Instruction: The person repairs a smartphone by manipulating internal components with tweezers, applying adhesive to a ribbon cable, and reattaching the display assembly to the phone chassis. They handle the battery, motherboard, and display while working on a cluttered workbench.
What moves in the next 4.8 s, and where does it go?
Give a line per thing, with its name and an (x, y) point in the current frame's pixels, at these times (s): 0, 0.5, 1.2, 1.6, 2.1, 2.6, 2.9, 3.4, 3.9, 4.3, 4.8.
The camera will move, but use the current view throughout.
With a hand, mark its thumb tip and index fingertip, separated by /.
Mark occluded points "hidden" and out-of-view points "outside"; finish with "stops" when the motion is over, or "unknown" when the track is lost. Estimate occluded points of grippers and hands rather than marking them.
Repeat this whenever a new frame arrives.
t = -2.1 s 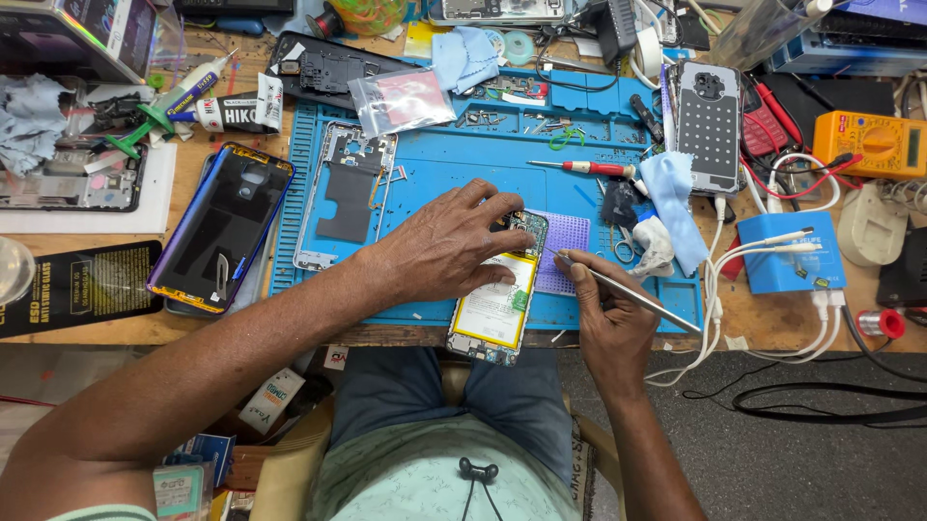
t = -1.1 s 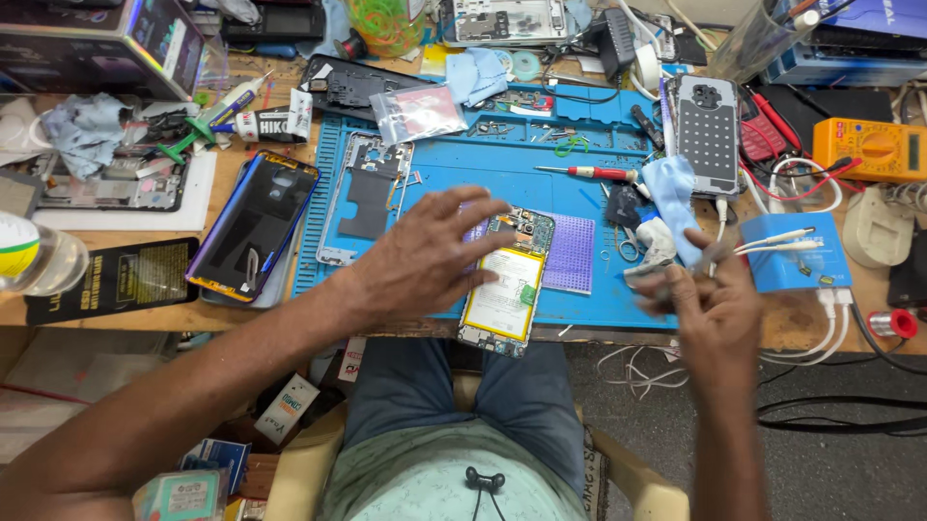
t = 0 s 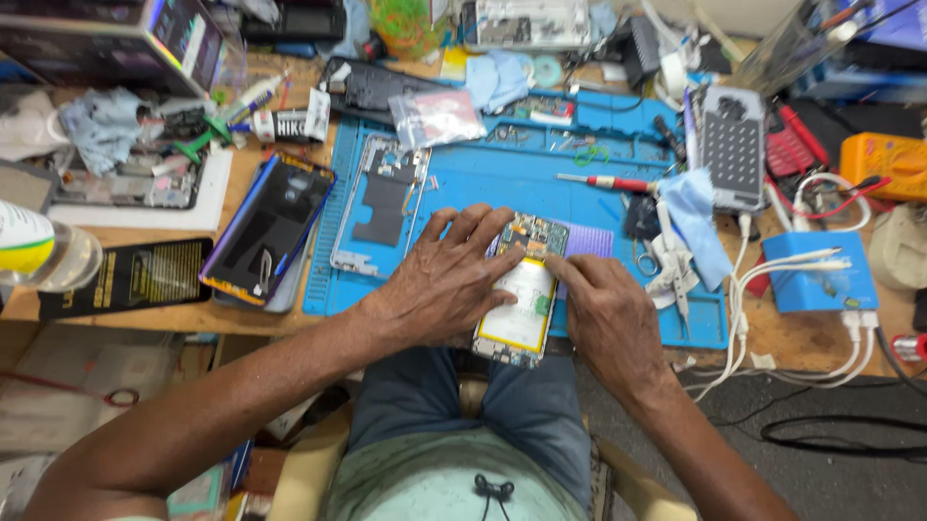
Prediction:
opened smartphone with yellow-edged battery: (520, 289) (520, 287) (543, 273) (562, 271) (571, 286) (568, 289) (565, 282) (560, 285) (556, 280) stops
long metal tweezers: (674, 263) (674, 263) (674, 263) (677, 266) (681, 270) (688, 252) (792, 286) (684, 346) (644, 318) (656, 318) (617, 310)
left hand: (506, 305)/(518, 250) (470, 259)/(481, 208) (461, 290)/(483, 228) (518, 263)/(518, 238) (514, 272)/(514, 250) (509, 287)/(518, 257) (511, 283)/(538, 277) (511, 285)/(537, 274) (513, 279)/(536, 267) (513, 274)/(537, 264) (517, 279)/(531, 254)
right hand: (571, 289)/(553, 255) (515, 338)/(561, 267) (562, 327)/(567, 238) (604, 302)/(581, 257) (688, 260)/(694, 238) (700, 297)/(717, 252) (775, 299)/(795, 252) (619, 316)/(634, 303) (598, 304)/(610, 293) (592, 293)/(599, 285) (582, 295)/(591, 285)

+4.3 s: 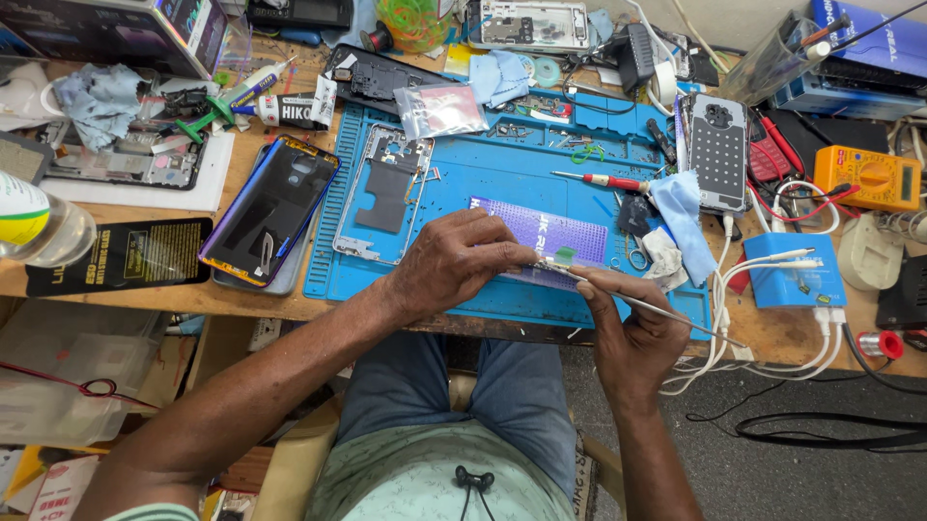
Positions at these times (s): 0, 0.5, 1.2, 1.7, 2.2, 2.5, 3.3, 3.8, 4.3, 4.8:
long metal tweezers: (646, 305) (610, 298) (615, 313) (633, 290) (639, 285) (645, 299) (635, 312) (658, 300) (667, 303) (669, 319)
left hand: (511, 263)/(535, 253) (514, 268)/(530, 244) (514, 269)/(521, 243) (514, 271)/(521, 245) (513, 274)/(521, 244) (509, 270)/(516, 244) stops
right hand: (586, 283)/(592, 276) (577, 284)/(585, 275) (564, 286)/(572, 279) (570, 273)/(576, 264) (567, 268)/(576, 262) (576, 276)/(588, 268) (572, 277)/(584, 272) (591, 266)/(605, 265) (598, 269)/(608, 270) (607, 280)/(619, 279)

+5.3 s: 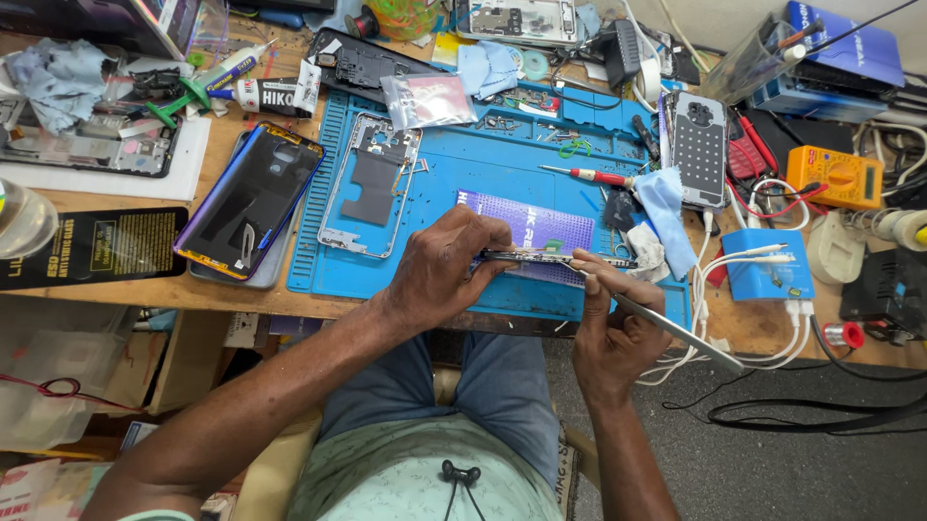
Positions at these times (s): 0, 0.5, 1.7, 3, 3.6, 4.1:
long metal tweezers: (652, 317) (645, 320) (631, 315) (637, 313) (630, 310) (631, 302)
right hand: (590, 276)/(605, 274) (583, 278)/(597, 275) (571, 275)/(584, 272) (575, 272)/(588, 270) (562, 271)/(572, 269) (567, 272)/(579, 264)

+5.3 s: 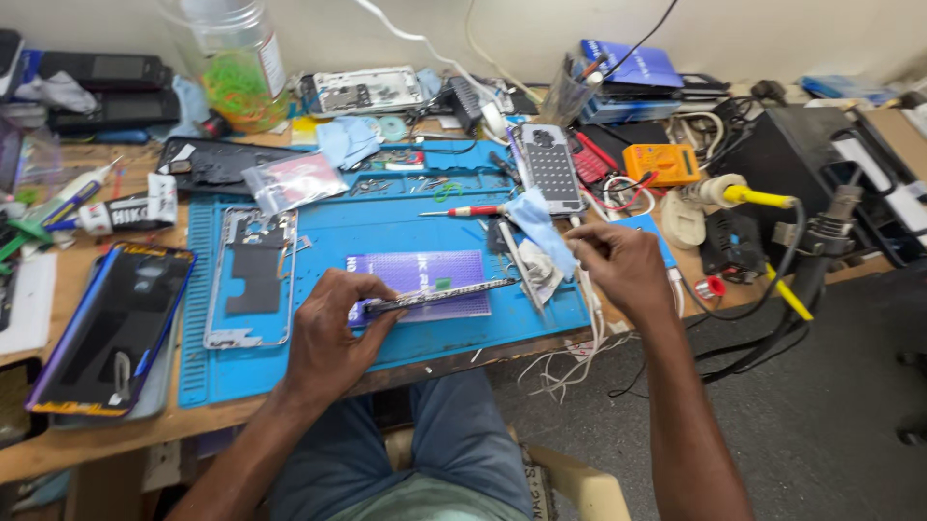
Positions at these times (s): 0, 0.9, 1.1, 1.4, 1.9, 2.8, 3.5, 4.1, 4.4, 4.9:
opened smartphone with yellow-edged battery: (437, 295) (431, 297) (426, 301) (424, 300) (421, 301) (420, 301) (416, 300) (423, 299) (420, 295) (424, 283)
long metal tweezers: (520, 266) (587, 276) (533, 292) (523, 287) (517, 288) (528, 281) (530, 284) (543, 278) (561, 279) (590, 258)
right hand: (572, 246)/(571, 234) (543, 283)/(547, 273) (464, 300)/(466, 290) (451, 295)/(453, 287) (442, 298)/(445, 290) (448, 289)/(453, 281) (432, 297)/(438, 289) (455, 287)/(461, 281) (468, 280)/(475, 273) (547, 291)/(556, 261)

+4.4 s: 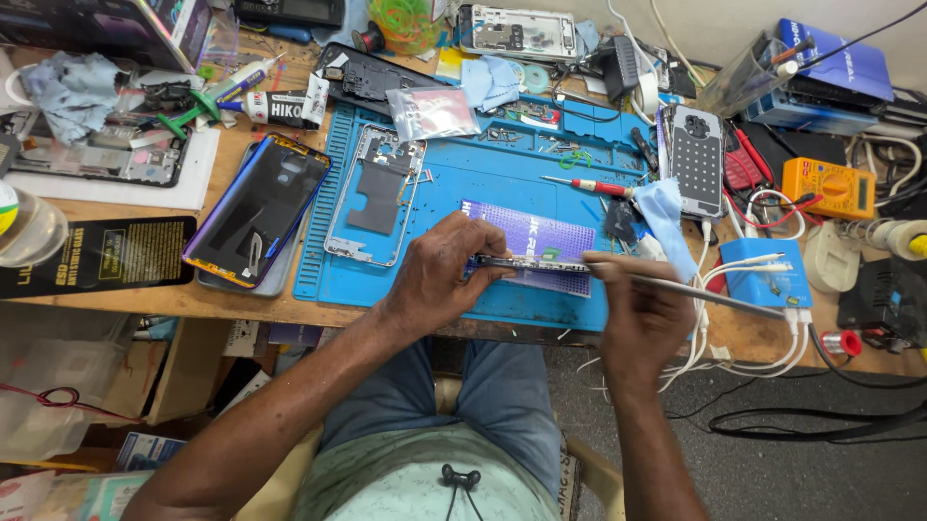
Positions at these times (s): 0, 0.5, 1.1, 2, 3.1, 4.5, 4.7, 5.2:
opened smartphone with yellow-edged battery: (547, 265) (559, 254) (543, 255) (539, 253) stops
long metal tweezers: (684, 291) (715, 279) (644, 253) (644, 253) (644, 253) (661, 389) (634, 366) (589, 355)
left hand: (506, 272)/(498, 248) (511, 265)/(506, 240) (509, 268)/(502, 238) (491, 291)/(501, 261) (480, 287)/(503, 268) (485, 312)/(514, 285) (477, 309)/(515, 274) (484, 311)/(509, 268)
right hand: (603, 265)/(614, 259) (671, 299)/(689, 270) (579, 281)/(582, 252) (549, 298)/(553, 282) (666, 283)/(679, 261) (607, 375)/(609, 362) (590, 338)/(594, 321) (560, 326)/(568, 304)

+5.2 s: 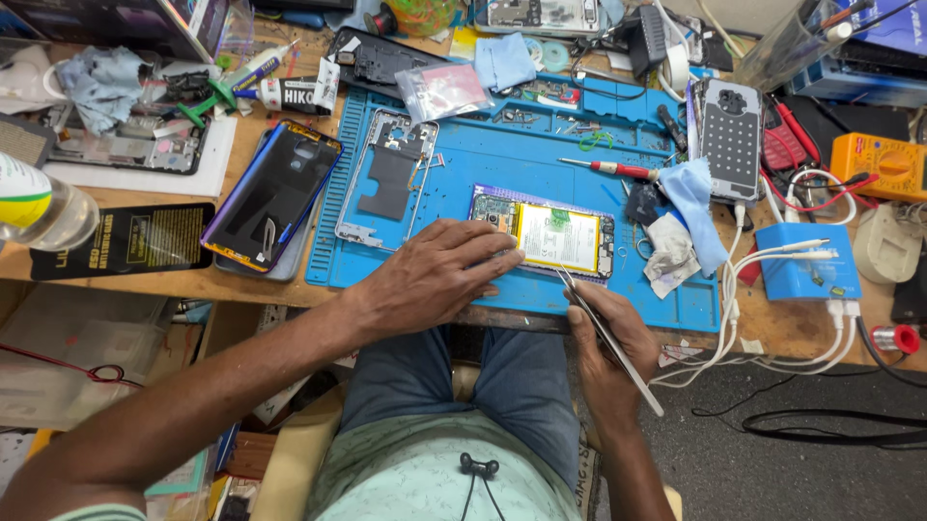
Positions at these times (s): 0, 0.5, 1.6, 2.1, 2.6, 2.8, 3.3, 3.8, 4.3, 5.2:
long metal tweezers: (611, 343) (607, 337) (584, 329) (582, 328) (583, 328) (583, 328) (578, 326) (576, 326) (596, 326) (558, 328)
left hand: (492, 294)/(518, 250) (494, 296)/(527, 254) (498, 296)/(525, 253) (502, 294)/(525, 252) (500, 293)/(526, 252) (501, 293)/(526, 252) (502, 294)/(530, 253) (494, 296)/(521, 251) (492, 292)/(518, 246) (481, 273)/(507, 248)
right hand: (573, 311)/(582, 288) (569, 305)/(580, 282) (549, 292)/(558, 272) (548, 293)/(557, 272) (549, 292)/(557, 271) (549, 292)/(558, 271) (544, 293)/(551, 271) (543, 294)/(547, 273) (558, 298)/(561, 282) (529, 295)/(534, 277)

